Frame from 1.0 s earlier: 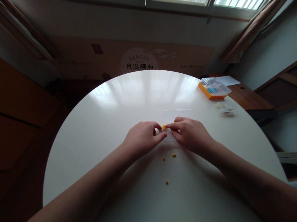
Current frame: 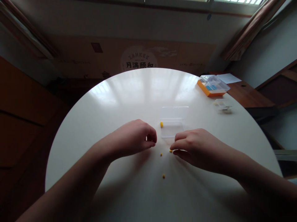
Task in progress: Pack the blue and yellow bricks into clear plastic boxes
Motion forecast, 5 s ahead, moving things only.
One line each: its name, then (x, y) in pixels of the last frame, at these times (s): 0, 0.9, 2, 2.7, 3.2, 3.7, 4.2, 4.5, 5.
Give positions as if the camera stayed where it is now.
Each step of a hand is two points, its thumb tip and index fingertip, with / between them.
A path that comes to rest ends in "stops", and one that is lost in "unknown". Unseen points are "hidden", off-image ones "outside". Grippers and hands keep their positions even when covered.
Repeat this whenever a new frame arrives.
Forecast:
tiny yellow brick: (170, 151) hidden hidden hidden hidden hidden (171, 135) (171, 127) (169, 129)
left hand: (152, 144)/(154, 149) (157, 153)/(160, 161) (158, 149)/(160, 155) (156, 145)/(160, 150) (151, 142)/(154, 145) (152, 143)/(153, 147) (157, 148)/(161, 149) (157, 147)/(159, 153) (159, 148)/(160, 153)
right hand: (179, 151)/(176, 156) (175, 150)/(175, 156) (175, 152)/(172, 155) (175, 155)/(173, 157) (174, 155)/(169, 156) (174, 154)/(171, 158) (175, 138)/(171, 139) (174, 127)/(172, 128) (175, 126)/(174, 126)

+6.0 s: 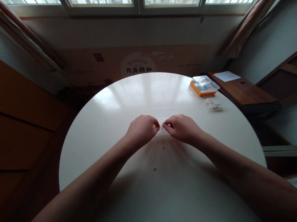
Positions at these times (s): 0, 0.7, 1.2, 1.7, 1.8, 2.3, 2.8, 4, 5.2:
tiny yellow brick: (163, 148) (163, 148) (163, 148) (163, 148) (164, 148) (166, 146) hidden (164, 128) hidden
tiny yellow brick: (155, 169) (155, 169) (155, 169) (155, 169) (155, 169) (156, 173) hidden (160, 128) hidden
left hand: (159, 128)/(159, 130) (158, 127)/(159, 128) (151, 134)/(152, 139) (139, 158)/(140, 166) (140, 161)/(141, 170) (151, 169)/(152, 175) (151, 164)/(151, 170) (158, 129)/(159, 131) (154, 128)/(152, 129)
right hand: (165, 126)/(164, 129) (165, 128)/(163, 132) (172, 133)/(167, 134) (169, 148)/(170, 153) (169, 148)/(171, 153) (169, 145)/(169, 149) (174, 145)/(174, 149) (167, 127)/(164, 129) (164, 126)/(157, 124)

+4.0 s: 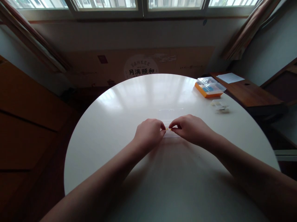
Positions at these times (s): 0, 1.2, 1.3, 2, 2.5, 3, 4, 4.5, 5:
left hand: (164, 130)/(165, 132) (160, 129)/(157, 130) stops
right hand: (174, 128)/(170, 130) (170, 127)/(162, 125) (171, 127)/(163, 126) (170, 127)/(163, 126) (169, 127)/(163, 127) (173, 125)/(166, 125) (171, 127)/(162, 125) (170, 128)/(162, 127) (174, 129)/(167, 129)

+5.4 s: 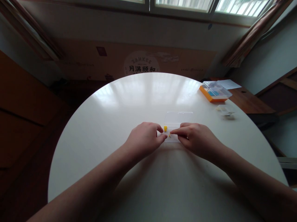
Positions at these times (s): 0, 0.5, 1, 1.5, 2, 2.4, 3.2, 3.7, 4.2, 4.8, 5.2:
right hand: (180, 135)/(169, 133) (176, 133)/(166, 129) (176, 134)/(166, 130) (177, 133)/(167, 131) (175, 133)/(166, 130) (176, 133)/(167, 130) (176, 132)/(168, 130) (176, 131)/(168, 130) (181, 133)/(171, 132) stops

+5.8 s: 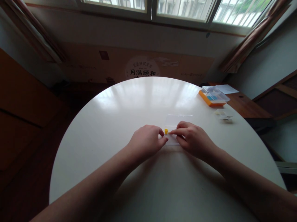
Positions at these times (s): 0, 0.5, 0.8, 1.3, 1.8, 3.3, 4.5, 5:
clear plastic box with hinged lid: (177, 132) (177, 132) (177, 132) (177, 132) (177, 132) (178, 134) (218, 88) (213, 89)
left hand: (169, 138)/(164, 140) (169, 138)/(164, 140) (169, 138)/(164, 140) (168, 136)/(164, 138) (166, 123)/(167, 112) (169, 142)/(170, 133) (161, 119)/(158, 110) (161, 121)/(158, 112)
right hand: (177, 135)/(169, 134) (175, 135)/(168, 134) (176, 135)/(168, 133) (183, 136)/(173, 134) (193, 121)/(187, 110) (188, 146)/(183, 140) (217, 92)/(221, 86) (211, 93)/(218, 89)

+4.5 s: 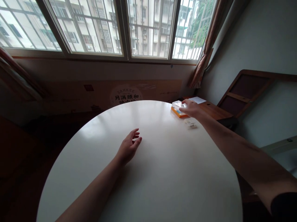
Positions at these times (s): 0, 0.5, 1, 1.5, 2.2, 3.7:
small clear box of pale pieces: (191, 124) (191, 124) (191, 124) (191, 124) (190, 113) (185, 102)
right hand: (180, 109)/(182, 104) (180, 109)/(184, 106) (180, 109)/(184, 104) (191, 116)/(194, 114) (188, 115)/(193, 112) (179, 149)/(174, 136)

